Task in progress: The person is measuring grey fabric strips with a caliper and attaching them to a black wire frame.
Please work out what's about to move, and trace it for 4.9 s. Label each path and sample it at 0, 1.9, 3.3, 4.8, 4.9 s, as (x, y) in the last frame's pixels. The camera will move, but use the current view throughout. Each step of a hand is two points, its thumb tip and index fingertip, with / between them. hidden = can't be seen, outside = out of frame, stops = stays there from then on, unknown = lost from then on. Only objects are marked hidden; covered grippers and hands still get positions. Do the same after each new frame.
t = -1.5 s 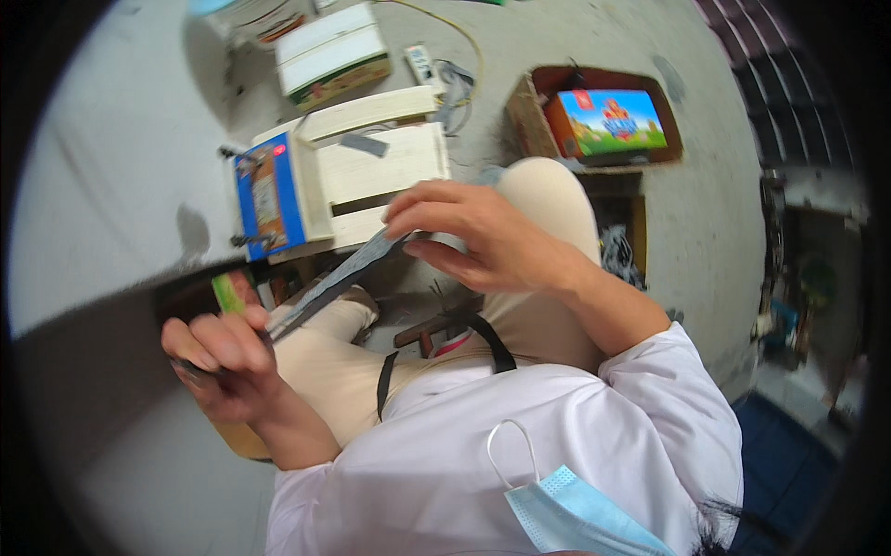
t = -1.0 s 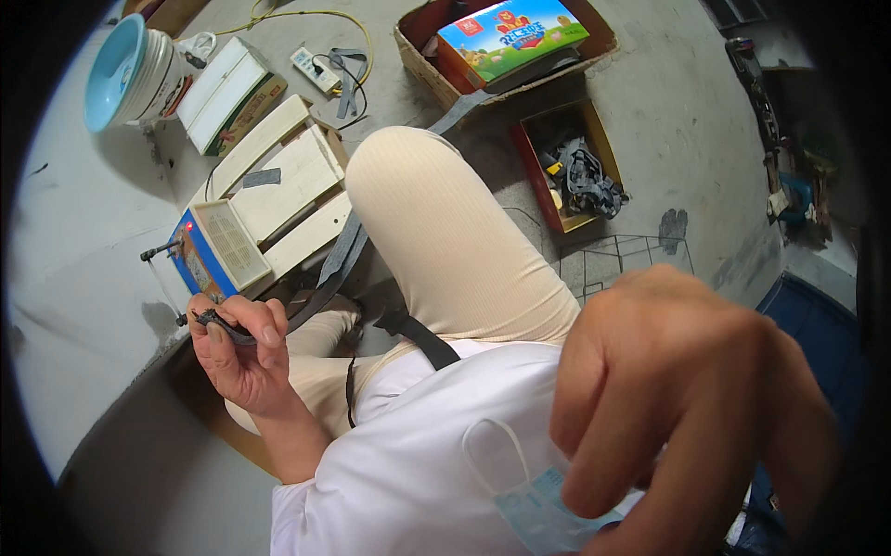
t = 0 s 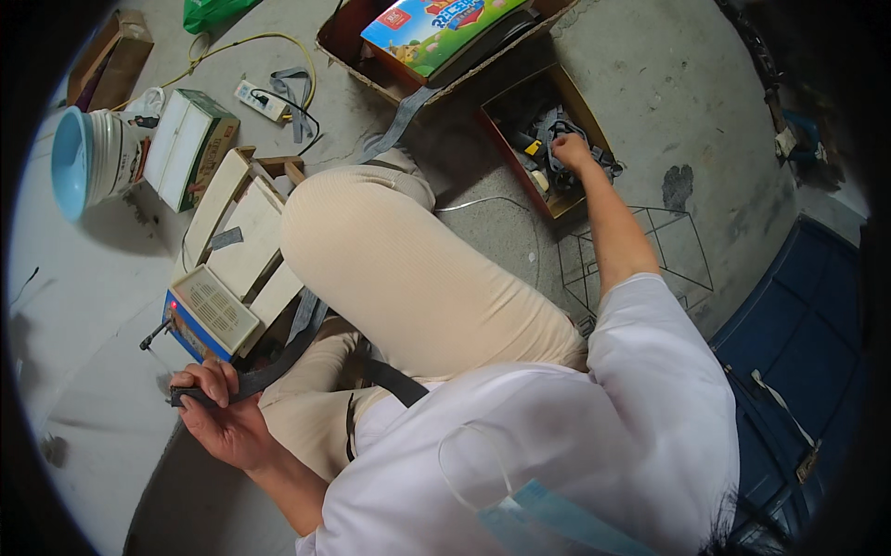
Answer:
long grey fabric strip: (299, 334) (260, 415) (270, 448) (245, 361) (250, 355)
short grey fabric strip: (560, 142) (282, 253) (250, 401) (186, 358) (188, 352)
left hand: (181, 398)/(195, 383) (232, 431)/(247, 418) (242, 454)/(241, 448) (181, 374)/(185, 375) (184, 368)/(187, 369)
right hand: (553, 143)/(551, 144) (304, 199)/(227, 192) (261, 298)/(248, 298) (184, 358)/(196, 353) (188, 352)/(200, 348)

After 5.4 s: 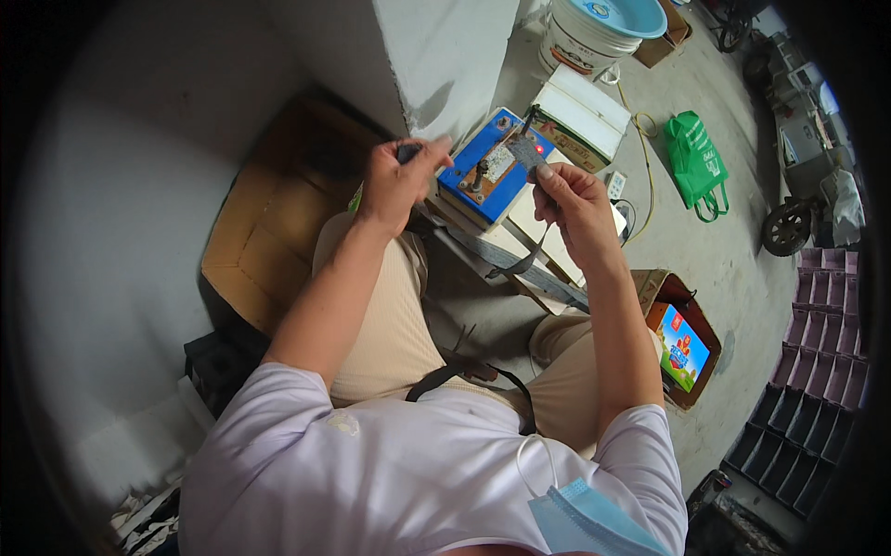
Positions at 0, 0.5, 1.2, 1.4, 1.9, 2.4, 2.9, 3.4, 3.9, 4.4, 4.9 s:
long grey fabric strip: (512, 264) (505, 261) (509, 244) (509, 244) (510, 243) (497, 236) (504, 278) (501, 245) (501, 242) (503, 245) (496, 259)
short grey fabric strip: (536, 167) (495, 167) (510, 154) (509, 153) (509, 157) (563, 174) (497, 173) (501, 152) (497, 151) (541, 185) (544, 161)
bunch of cut grey fabric pieces: hidden hidden hidden hidden hidden (416, 143) (439, 174) (432, 162) (432, 161) (439, 149) (399, 177)
left hand: (446, 150)/(442, 166) (457, 139)/(435, 154) (435, 119)/(424, 131) (433, 117)/(422, 129) (432, 116)/(418, 131) (397, 117)/(389, 131) (465, 156)/(472, 161) (435, 121)/(427, 131) (428, 119)/(425, 132) (428, 121)/(419, 132) (430, 148)/(411, 169)
right hand: (545, 169)/(534, 184) (513, 186)/(510, 199) (546, 170)/(544, 186) (546, 169)/(545, 185) (547, 179)/(547, 193) (579, 175)/(572, 188) (514, 188)/(504, 193) (540, 171)/(537, 183) (544, 169)/(542, 183) (545, 181)/(545, 195) (567, 182)/(543, 152)

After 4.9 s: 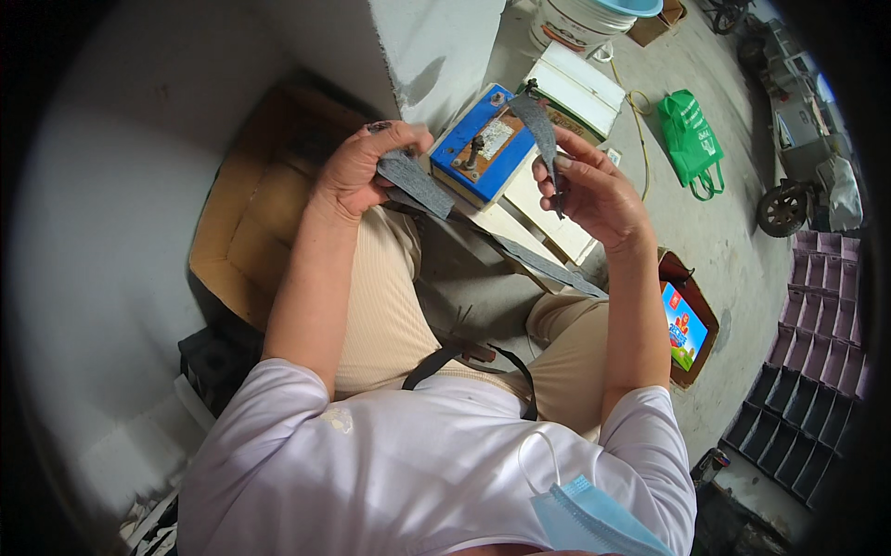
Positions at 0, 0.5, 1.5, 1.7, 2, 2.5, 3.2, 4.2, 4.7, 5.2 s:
long grey fabric strip: (494, 239) (487, 237) (492, 217) (494, 217) (492, 217) (493, 218) (495, 217) (496, 223) (590, 166) (580, 160)
short grey fabric strip: (543, 136) (472, 132) (471, 112) (469, 111) (469, 113) (469, 114) (545, 166) hidden hidden hidden
bunch of cut grey fabric pieces: (390, 156) (411, 153) (431, 138) (433, 137) (433, 138) (433, 138) (431, 133) (378, 151) hidden hidden
left hand: (422, 124)/(402, 148) (442, 109)/(427, 124) (425, 93)/(417, 107) (425, 91)/(417, 105) (424, 91)/(418, 104) (423, 90)/(419, 102) (414, 95)/(410, 108) (337, 124)/(335, 158) (270, 132)/(272, 135) unknown
right hand: (568, 159)/(541, 128) (509, 164)/(502, 161) (516, 129)/(519, 142) (514, 128)/(518, 142) (517, 129)/(518, 143) (515, 132)/(517, 145) (554, 161)/(558, 171) (528, 235)/(522, 243) (606, 172)/(590, 161) (597, 169)/(582, 162)

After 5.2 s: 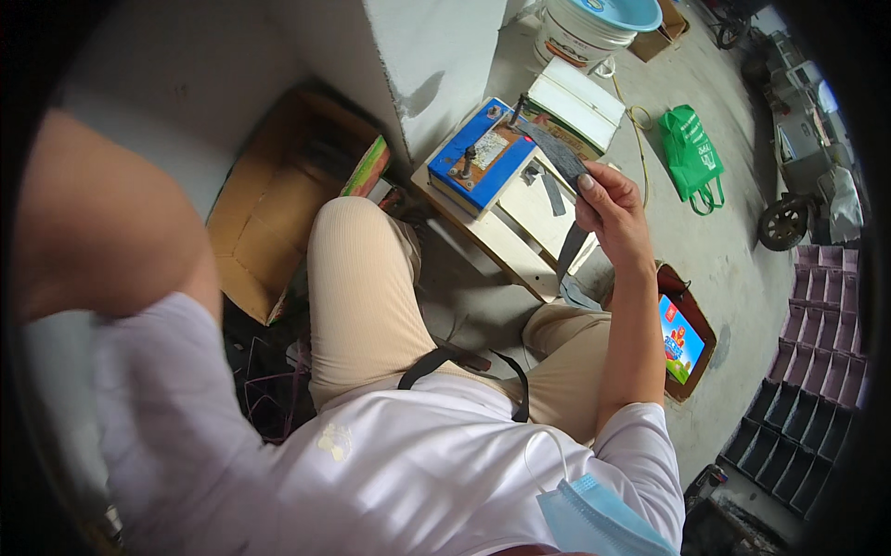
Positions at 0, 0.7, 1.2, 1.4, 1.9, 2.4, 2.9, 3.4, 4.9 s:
long grey fabric strip: (571, 170) (595, 157) (611, 159) (606, 164) (583, 169) (573, 165) (558, 165) (532, 144) (551, 160)
right hand: (587, 178)/(572, 171) (604, 166)/(591, 157) (624, 170)/(608, 157) (620, 182)/(604, 166) (599, 192)/(583, 180) (589, 184)/(575, 178) (580, 180)/(570, 193) (553, 153)/(549, 169) (569, 168)/(558, 173)

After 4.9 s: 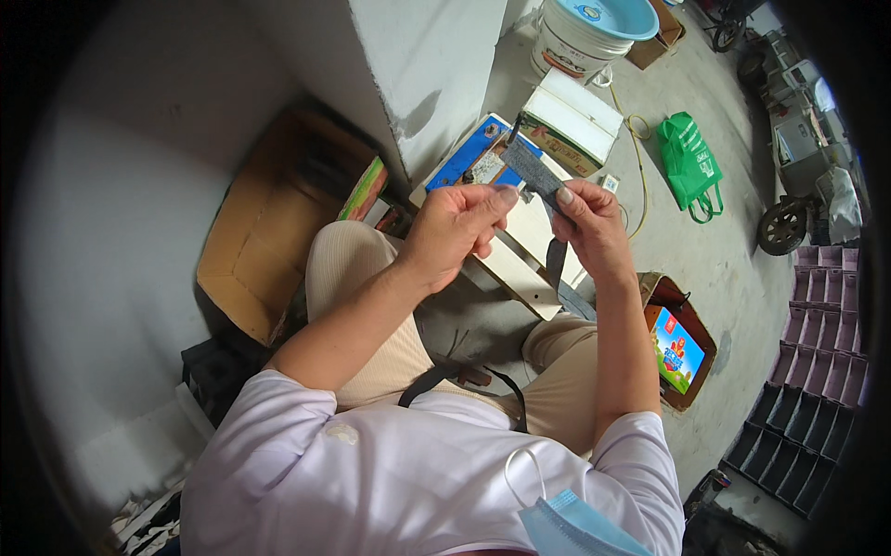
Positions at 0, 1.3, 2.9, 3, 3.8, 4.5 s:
long grey fabric strip: (546, 183) (501, 156) (547, 170) (546, 169) (526, 157) (515, 160)
bunch of cut grey fabric pieces: hidden hidden (478, 250) (480, 252) (439, 170) (440, 167)
left hand: (514, 201)/(516, 214) (430, 114)/(419, 127) (515, 163)/(506, 177) (517, 161)/(508, 178) (438, 109)/(425, 122) (428, 110)/(420, 123)
right hand: (564, 192)/(553, 196) (535, 173)/(534, 184) (561, 176)/(551, 182) (559, 176)/(549, 182) (571, 180)/(571, 192) (558, 181)/(560, 195)

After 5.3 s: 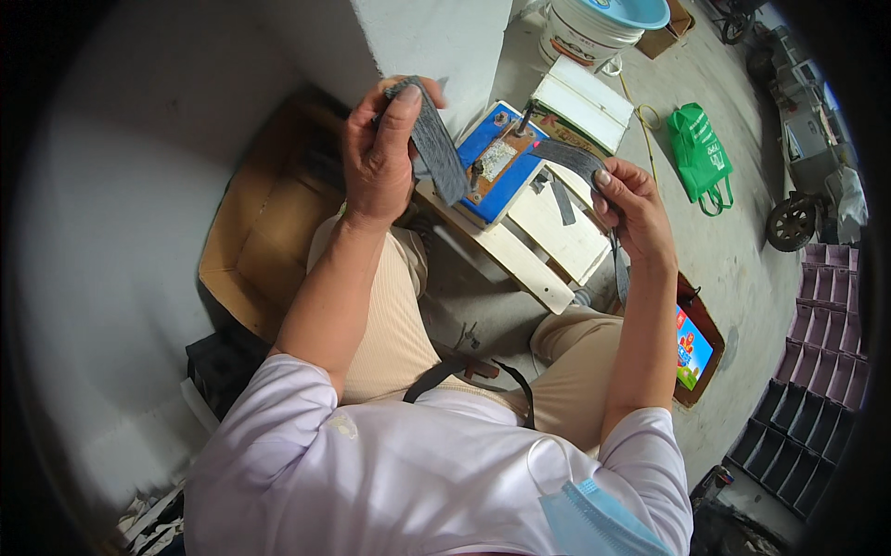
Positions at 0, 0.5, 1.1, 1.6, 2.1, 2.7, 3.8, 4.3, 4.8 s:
long grey fabric strip: (585, 164) (587, 163) (526, 142) (521, 146) (519, 145) (577, 194) (533, 160) (524, 149) (515, 147)
bunch of cut grey fabric pieces: (433, 142) (496, 259) (436, 166) (446, 164) (444, 158) (422, 129) (453, 188) (442, 168) (442, 163)
left hand: (414, 86)/(431, 108) (540, 172)/(549, 180) (443, 96)/(426, 116) (437, 101)/(427, 112) (432, 99)/(421, 112) (421, 94)/(413, 112) (463, 111)/(456, 133) (439, 104)/(431, 117) (431, 102)/(424, 116)
right hand: (601, 172)/(596, 181) (604, 177)/(595, 180) (581, 190)/(580, 197) (568, 171)/(566, 182) (562, 169)/(560, 181) (572, 179)/(569, 190) (573, 196)/(570, 206) (571, 176)/(571, 189) (560, 172)/(558, 186)

